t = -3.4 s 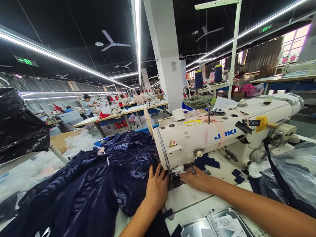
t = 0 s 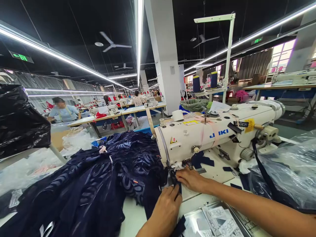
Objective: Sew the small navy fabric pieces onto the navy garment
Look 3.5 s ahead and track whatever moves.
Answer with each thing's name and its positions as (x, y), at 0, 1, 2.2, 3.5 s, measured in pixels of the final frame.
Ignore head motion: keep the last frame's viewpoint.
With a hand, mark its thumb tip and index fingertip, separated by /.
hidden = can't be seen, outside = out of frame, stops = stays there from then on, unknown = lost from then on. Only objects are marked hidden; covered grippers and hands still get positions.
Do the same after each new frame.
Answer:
left hand: (173, 203)/(182, 200) (172, 203)/(180, 199) (175, 192)/(181, 186) (169, 185)/(174, 177)

